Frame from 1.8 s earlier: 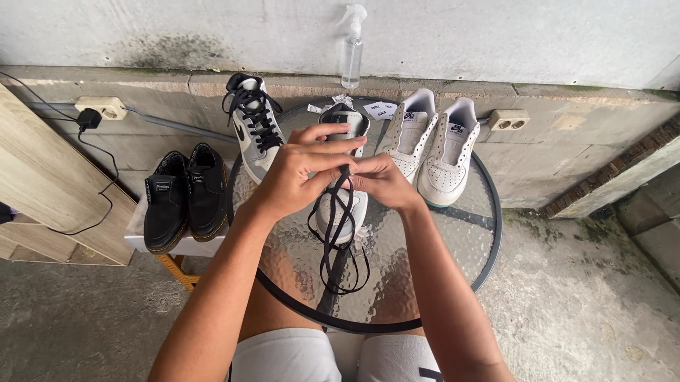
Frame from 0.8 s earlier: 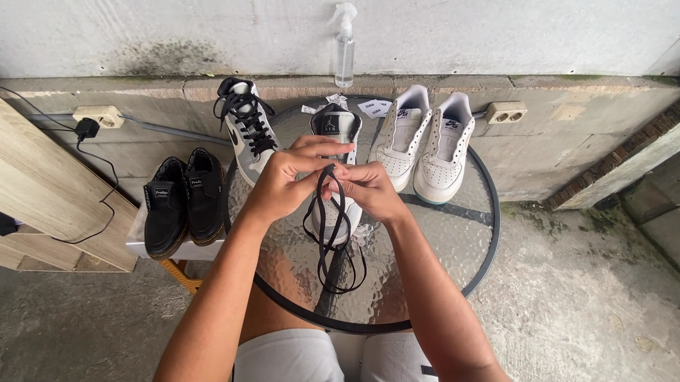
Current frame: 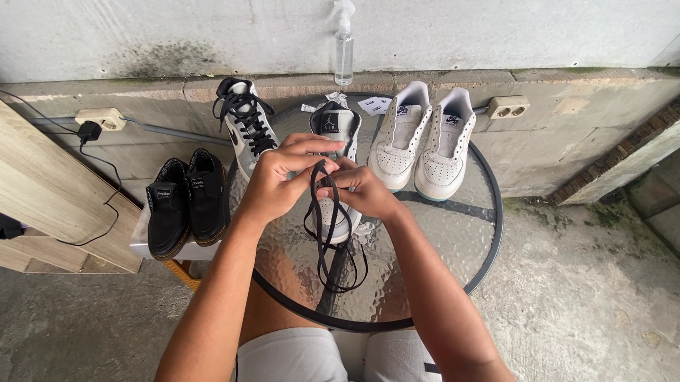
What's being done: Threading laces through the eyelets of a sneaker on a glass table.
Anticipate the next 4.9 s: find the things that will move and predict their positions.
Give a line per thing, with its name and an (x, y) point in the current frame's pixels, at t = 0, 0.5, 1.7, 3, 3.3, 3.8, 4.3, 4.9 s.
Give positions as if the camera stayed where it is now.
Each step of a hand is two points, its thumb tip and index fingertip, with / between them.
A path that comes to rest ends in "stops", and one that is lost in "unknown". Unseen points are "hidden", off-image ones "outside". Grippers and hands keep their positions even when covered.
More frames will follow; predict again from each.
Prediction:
black shoelace: (329, 215) (335, 223) (350, 230) (340, 228) (338, 226) (340, 224) (339, 221) (332, 215)
left hand: (334, 167)/(338, 168) (328, 210)/(298, 168) (345, 227)/(313, 165) (358, 231)/(307, 187) (355, 229)/(308, 187) (347, 215)/(313, 184) (353, 221)/(313, 188) (350, 226)/(313, 187)
right hand: (316, 193)/(317, 196) (322, 186)/(320, 191) (324, 180)/(317, 180) (311, 177)/(309, 184) (313, 168)/(309, 176) (313, 165)/(309, 177) (311, 161)/(307, 170) (301, 145)/(299, 157)

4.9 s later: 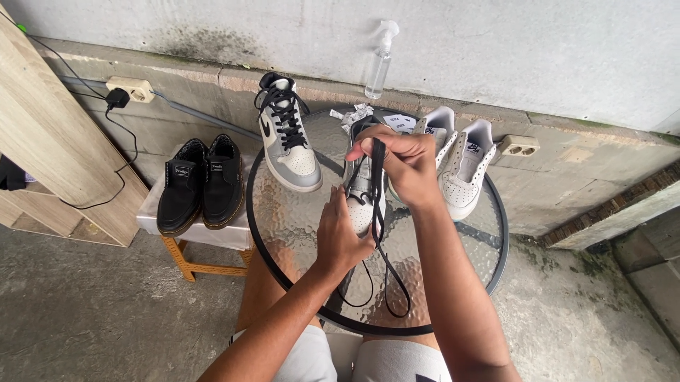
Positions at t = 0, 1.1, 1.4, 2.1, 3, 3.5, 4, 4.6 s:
left hand: (373, 229)/(342, 187) (372, 225)/(340, 185) (373, 223)/(342, 185) (385, 192)/(396, 180) (376, 207)/(386, 207) (352, 221)/(373, 216) (392, 184)/(387, 178) (404, 234)/(398, 265)
right hand: (360, 144)/(355, 155) (368, 143)/(362, 153) (367, 147)/(361, 159) (378, 151)/(373, 160) (367, 156)/(362, 168) (379, 146)/(374, 163) (377, 147)/(374, 146) (372, 166)/(369, 166)

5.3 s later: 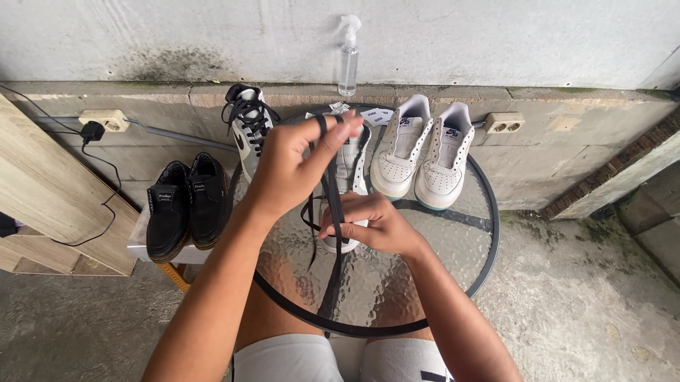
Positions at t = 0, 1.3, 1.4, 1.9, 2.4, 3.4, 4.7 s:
black shoelace: (329, 191) (348, 191) (346, 191) (345, 176) (341, 183) (355, 186) (336, 151)
left hand: (345, 133)/(361, 126) (372, 136)/(397, 137) (372, 133)/(396, 139) (355, 84)/(376, 89) (329, 113)/(342, 126) (382, 210)/(366, 161) (352, 159)/(349, 184)
right hand: (332, 232)/(321, 234) (359, 206)/(326, 217) (379, 190)/(334, 207) (359, 194)/(315, 209) (361, 207)/(355, 238) (350, 133)/(343, 166) (325, 232)/(351, 163)

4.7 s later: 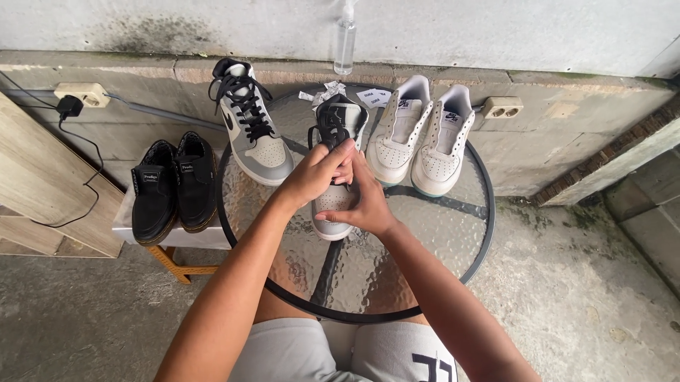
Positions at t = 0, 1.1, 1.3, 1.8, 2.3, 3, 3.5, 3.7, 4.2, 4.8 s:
black shoelace: (331, 133) (312, 141) (311, 144) (315, 146) (313, 145) (312, 142) (307, 133) (313, 128) (331, 122) (368, 140)
left hand: (349, 141)/(345, 168) (333, 143)/(337, 172) (331, 145)/(338, 174) (341, 149)/(345, 179) (338, 147)/(345, 172) (339, 146)/(342, 172) (334, 133)/(338, 162) (338, 138)/(335, 171) (352, 144)/(342, 176) (379, 162)/(359, 183)
right hand: (319, 218)/(347, 146) (344, 190)/(349, 174) (346, 188)/(344, 175) (357, 178)/(355, 176) (360, 179)/(358, 177) (354, 182)/(356, 182) (340, 204)/(353, 171) (333, 210)/(351, 164) (331, 213)/(349, 165) (328, 211)/(348, 181)

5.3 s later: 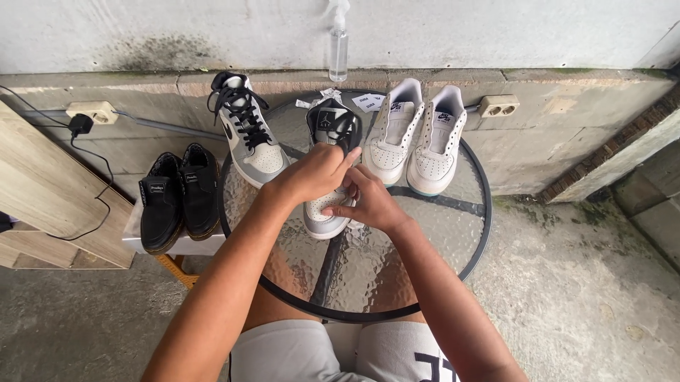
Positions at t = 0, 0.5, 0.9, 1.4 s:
black shoelace: (340, 133) (327, 129) (374, 154) (363, 140)
left hand: (355, 153)/(343, 180) (343, 147)/(334, 160) (375, 173)/(369, 185) (363, 164)/(360, 176)
right hand: (325, 213)/(343, 184) (326, 212)/(335, 169) (327, 214)/(336, 187) (321, 213)/(337, 187)

